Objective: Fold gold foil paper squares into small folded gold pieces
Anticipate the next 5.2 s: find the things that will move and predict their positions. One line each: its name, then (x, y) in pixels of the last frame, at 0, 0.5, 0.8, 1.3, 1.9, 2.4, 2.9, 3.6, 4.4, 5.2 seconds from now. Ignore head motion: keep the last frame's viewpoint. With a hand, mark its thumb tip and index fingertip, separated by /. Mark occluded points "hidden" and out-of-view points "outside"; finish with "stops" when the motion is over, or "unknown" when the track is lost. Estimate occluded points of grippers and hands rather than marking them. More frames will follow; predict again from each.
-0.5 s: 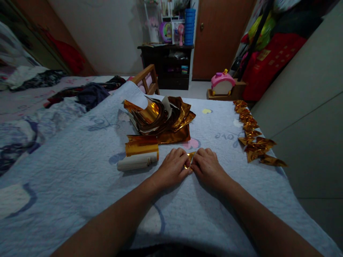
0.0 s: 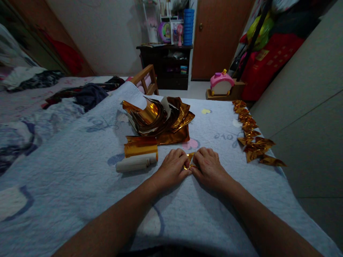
folded gold foil paper square: (189, 161) (191, 162) (193, 162) (192, 165) (191, 163) (191, 163) (190, 169) stops
left hand: (190, 170)/(187, 168) (190, 171)/(188, 168) (190, 171)/(189, 166) (188, 170)/(192, 163) (185, 168)/(190, 166) (184, 161)/(189, 162) (182, 160)/(187, 163) (185, 165)/(189, 166) (185, 169)/(188, 171) (187, 168)/(190, 169)
right hand: (192, 166)/(193, 164) (197, 166)/(195, 154) (205, 163)/(202, 155) (201, 159)/(197, 158) (200, 162)/(197, 161) (200, 166)/(194, 163) (198, 163)/(193, 162) (194, 164)/(190, 167) (195, 168)/(190, 170) (198, 168)/(195, 172)

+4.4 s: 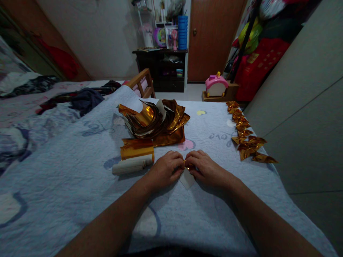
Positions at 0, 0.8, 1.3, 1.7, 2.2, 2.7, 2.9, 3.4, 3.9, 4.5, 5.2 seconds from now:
folded gold foil paper square: (186, 171) (187, 171) (188, 167) (188, 165) (188, 163) (189, 165) (189, 165) (187, 164) (187, 161) (189, 166) (187, 163)
left hand: (181, 169)/(184, 171) (183, 168)/(186, 169) (186, 174)/(186, 172) (189, 188)/(187, 175) (181, 183)/(188, 179) (186, 176)/(188, 176) (185, 175)/(188, 175) (185, 174)/(187, 178) (186, 171)/(188, 172) (185, 170)/(189, 168) (187, 171)/(188, 174)
right hand: (191, 168)/(185, 170) (193, 168)/(191, 172) (191, 162)/(190, 167) (192, 163)/(191, 168) (194, 174)/(191, 171) (193, 178)/(192, 172) (193, 175)/(188, 171) (194, 176)/(193, 173) (189, 170)/(189, 171) (190, 169)/(191, 169) (188, 172)/(191, 173)

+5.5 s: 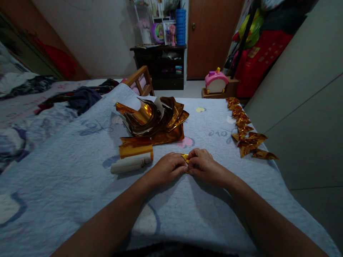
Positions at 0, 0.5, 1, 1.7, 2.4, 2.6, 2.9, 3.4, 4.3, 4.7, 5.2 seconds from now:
right hand: (186, 169)/(190, 173) (194, 167)/(191, 166) (191, 166)/(190, 168) (189, 169)/(190, 169) (193, 167)/(192, 170) (191, 169)/(191, 170) (189, 169)/(190, 169) (187, 168)/(191, 169) (189, 170)/(191, 169) (188, 168)/(191, 169) (186, 169)/(189, 168)

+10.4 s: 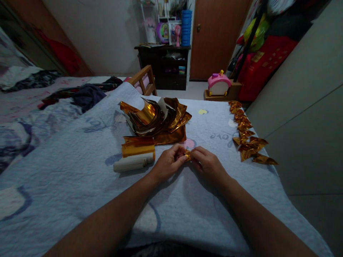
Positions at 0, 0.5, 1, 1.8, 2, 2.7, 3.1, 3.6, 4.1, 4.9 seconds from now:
folded gold foil paper square: (187, 155) (188, 153) (187, 157) (187, 161) stops
left hand: (188, 157)/(187, 155) (182, 159)/(185, 158) (181, 158)/(183, 160) (184, 166)/(187, 167) (183, 165)/(184, 167) (182, 166)/(180, 167) (183, 164)/(179, 167) (183, 162)/(178, 166) (183, 162)/(178, 165) (182, 161)/(184, 164)
right hand: (192, 158)/(188, 161) (196, 157)/(196, 161) (197, 159)/(192, 159) (194, 167)/(191, 170) (194, 166)/(190, 169) (193, 165)/(192, 169) (192, 162)/(194, 168) (193, 160)/(195, 165) (194, 160)/(195, 163) (191, 161)/(190, 165)

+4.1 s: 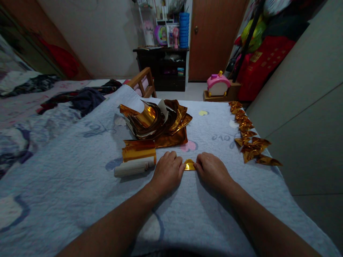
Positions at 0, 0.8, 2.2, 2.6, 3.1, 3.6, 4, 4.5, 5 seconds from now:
left hand: (185, 164)/(180, 167) (184, 164)/(187, 167) (182, 164)/(185, 165) (183, 165)/(187, 166) (187, 168)/(189, 166) (187, 164)/(190, 165) (185, 163)/(190, 163) (188, 163)/(192, 163) (183, 162)/(187, 162)
right hand: (196, 162)/(198, 166) (194, 164)/(192, 167) (202, 165)/(196, 147) (195, 171)/(193, 167) (196, 165)/(192, 167) (195, 163)/(193, 166) stops

